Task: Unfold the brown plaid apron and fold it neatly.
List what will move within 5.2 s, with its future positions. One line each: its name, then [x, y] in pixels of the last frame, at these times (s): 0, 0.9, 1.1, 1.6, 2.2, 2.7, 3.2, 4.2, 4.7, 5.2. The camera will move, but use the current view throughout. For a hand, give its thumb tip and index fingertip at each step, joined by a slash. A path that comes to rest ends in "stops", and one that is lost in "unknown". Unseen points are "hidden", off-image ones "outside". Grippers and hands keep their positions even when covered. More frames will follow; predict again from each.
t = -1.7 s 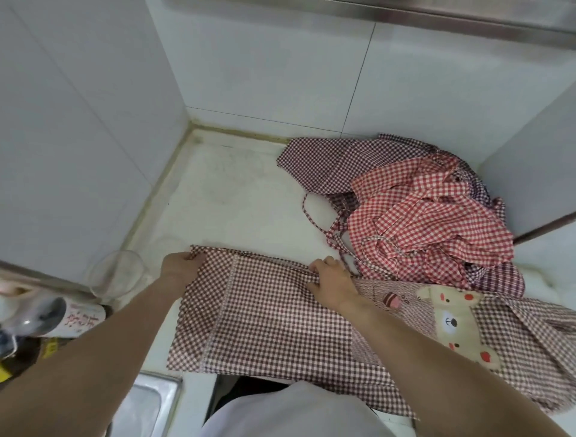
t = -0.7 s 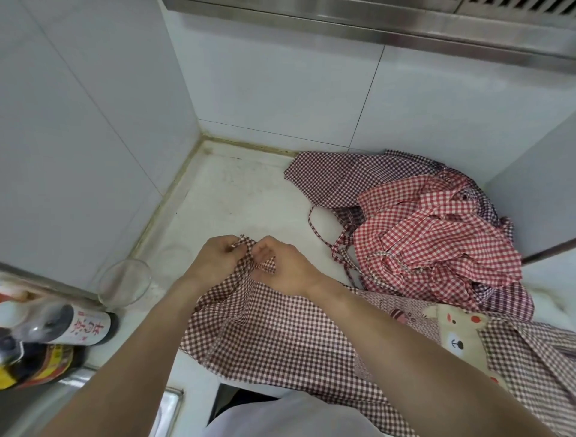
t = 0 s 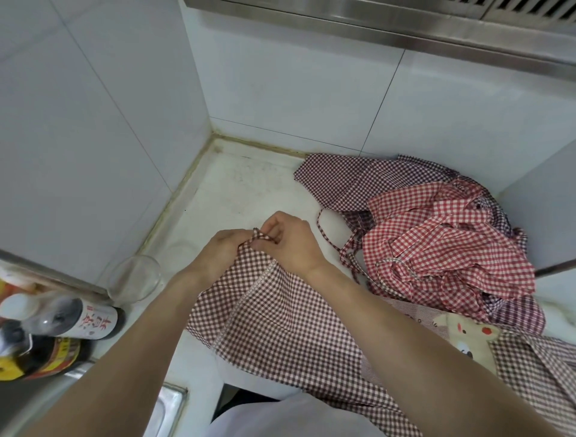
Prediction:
brown plaid apron with bear pocket: [342, 350] [368, 339] [372, 345] [383, 383] [365, 364] [368, 361] [372, 366] [383, 368] [361, 358] [357, 356]
left hand: [254, 230]/[266, 246] [217, 209]/[217, 221] [227, 208]/[227, 217] [211, 246]/[204, 252] [308, 323]/[304, 292] [320, 337]/[314, 303] [321, 339]/[315, 303] [320, 339]/[315, 303] [307, 326]/[301, 294] [298, 323]/[292, 290]
right hand: [252, 243]/[262, 233] [344, 285]/[346, 270] [347, 292]/[342, 275] [387, 348]/[397, 358] [356, 303]/[363, 306] [402, 317]/[406, 305] [409, 328]/[423, 325] [447, 234]/[452, 223] [487, 337]/[493, 338] outside

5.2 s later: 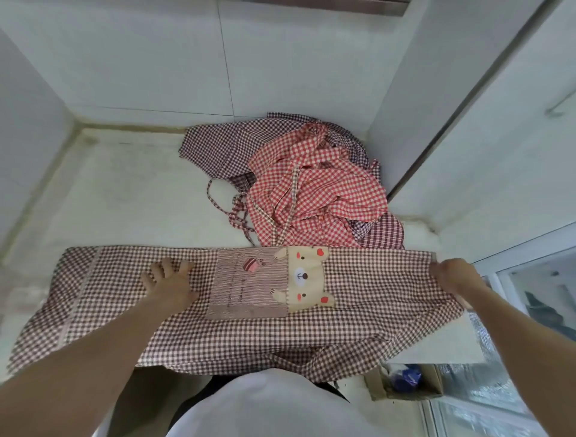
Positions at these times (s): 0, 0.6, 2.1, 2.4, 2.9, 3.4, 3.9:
brown plaid apron with bear pocket: [252, 305] [257, 306] [249, 312] [243, 317] [253, 318] [265, 326] [267, 332]
left hand: [195, 291]/[186, 262] [193, 294]/[190, 262] [309, 319]/[295, 287] [320, 365]/[309, 352] [310, 367]/[307, 358] [343, 386]/[325, 361] [385, 385]/[368, 340]
right hand: [433, 258]/[441, 280] [429, 320]/[437, 311] [348, 346]/[363, 346] [336, 352]/[341, 343] [355, 374]/[353, 361] [358, 371]/[344, 354] [418, 368]/[409, 353]

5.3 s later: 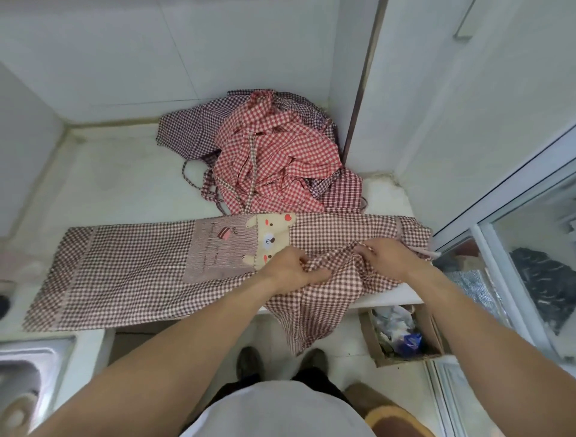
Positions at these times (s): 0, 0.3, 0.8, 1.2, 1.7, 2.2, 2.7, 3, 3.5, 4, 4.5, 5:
brown plaid apron with bear pocket: [234, 268] [227, 260] [234, 261] [231, 256] [231, 265] [240, 264] [238, 266] [238, 267] [231, 267] [229, 265] [230, 261] [231, 260]
left hand: [327, 272]/[309, 277] [258, 278]/[257, 280] [283, 257]/[260, 264] [253, 273]/[244, 279] [308, 305]/[274, 268] [227, 288]/[228, 283] [190, 264]/[188, 264] [167, 257]/[159, 235] [245, 290]/[216, 256] [231, 273]/[196, 251] [216, 260]/[187, 244] [217, 266]/[189, 249]
right hand: [356, 247]/[364, 263] [354, 254]/[356, 258] [333, 253]/[357, 263] [331, 265]/[357, 257] [329, 261]/[357, 258] [345, 260]/[351, 253] [340, 261]/[356, 262] [339, 258]/[353, 263] [332, 266]/[342, 261] [323, 249]/[332, 251] [343, 248]/[356, 226] [387, 213]/[398, 232]

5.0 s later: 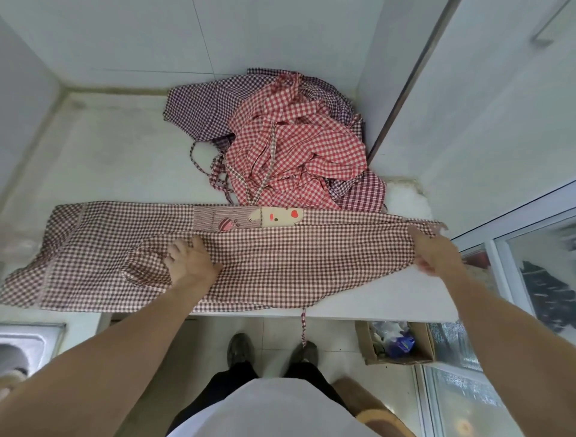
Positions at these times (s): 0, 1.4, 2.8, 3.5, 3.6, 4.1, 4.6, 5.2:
left hand: [223, 262]/[194, 242] [259, 276]/[217, 246] [260, 291]/[252, 267] [256, 286]/[256, 271] [252, 296]/[253, 270] [215, 305]/[224, 268] [191, 309]/[203, 278] [183, 262]/[181, 257]
right hand: [410, 226]/[418, 246] [423, 221]/[423, 205] [298, 299]/[314, 296] [290, 269]/[293, 267] [296, 281]/[297, 273] [343, 298]/[374, 289] [268, 319]/[258, 280] [316, 283]/[310, 271]

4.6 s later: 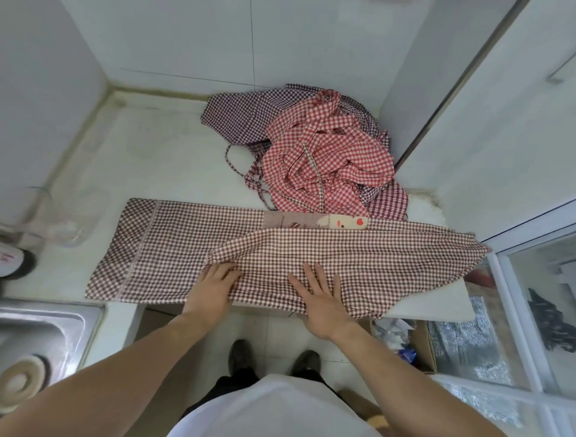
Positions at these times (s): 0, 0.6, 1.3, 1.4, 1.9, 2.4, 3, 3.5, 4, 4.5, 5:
brown plaid apron with bear pocket: [284, 258] [282, 259] [277, 258] [277, 258] [280, 260] [283, 275] [287, 289] [295, 285] [299, 280] [300, 284] [296, 276]
left hand: [228, 297]/[239, 269] [223, 252]/[218, 248] [220, 242]/[214, 226] [219, 243]/[216, 227] [226, 239]/[224, 244] [234, 261]/[229, 256] [233, 268]/[227, 275] [227, 252]/[217, 260] [229, 244]/[220, 253] [230, 246]/[221, 258] [227, 248]/[219, 262]
right hand: [300, 311]/[292, 273] [348, 277]/[341, 267] [331, 243]/[341, 227] [331, 242]/[340, 229] [342, 234]/[350, 241] [347, 267]/[351, 259] [341, 262]/[344, 273] [340, 265]/[342, 270] [340, 270]/[350, 267] [352, 261]/[361, 272] [356, 258]/[358, 262]

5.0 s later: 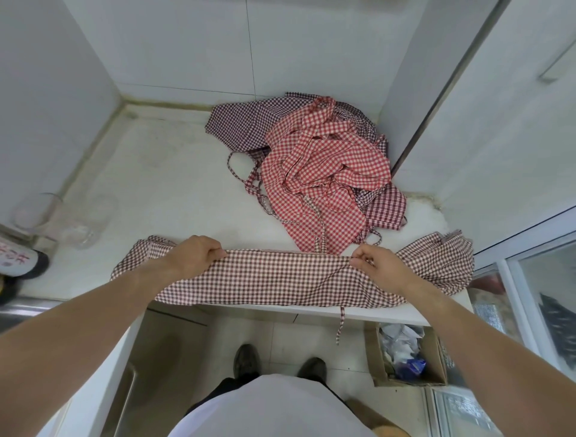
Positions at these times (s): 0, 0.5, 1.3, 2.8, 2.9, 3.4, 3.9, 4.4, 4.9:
brown plaid apron with bear pocket: [290, 278] [294, 288] [296, 284] [267, 262] [268, 261] [277, 263] [279, 263] [281, 263] [286, 262]
left hand: [223, 250]/[215, 263] [213, 264]/[201, 277] [162, 255]/[153, 262] [280, 264]/[267, 239] [280, 264]/[265, 239] [286, 267]/[268, 244] [285, 265]/[266, 244] [286, 269]/[266, 244] [286, 268]/[267, 238]
right hand: [350, 261]/[352, 265] [362, 264]/[364, 263] [366, 260]/[371, 263] [332, 257]/[347, 255] [350, 255]/[365, 256] [373, 274]/[384, 297] [400, 297]/[405, 293] [432, 296]/[435, 290] [446, 245]/[449, 262]

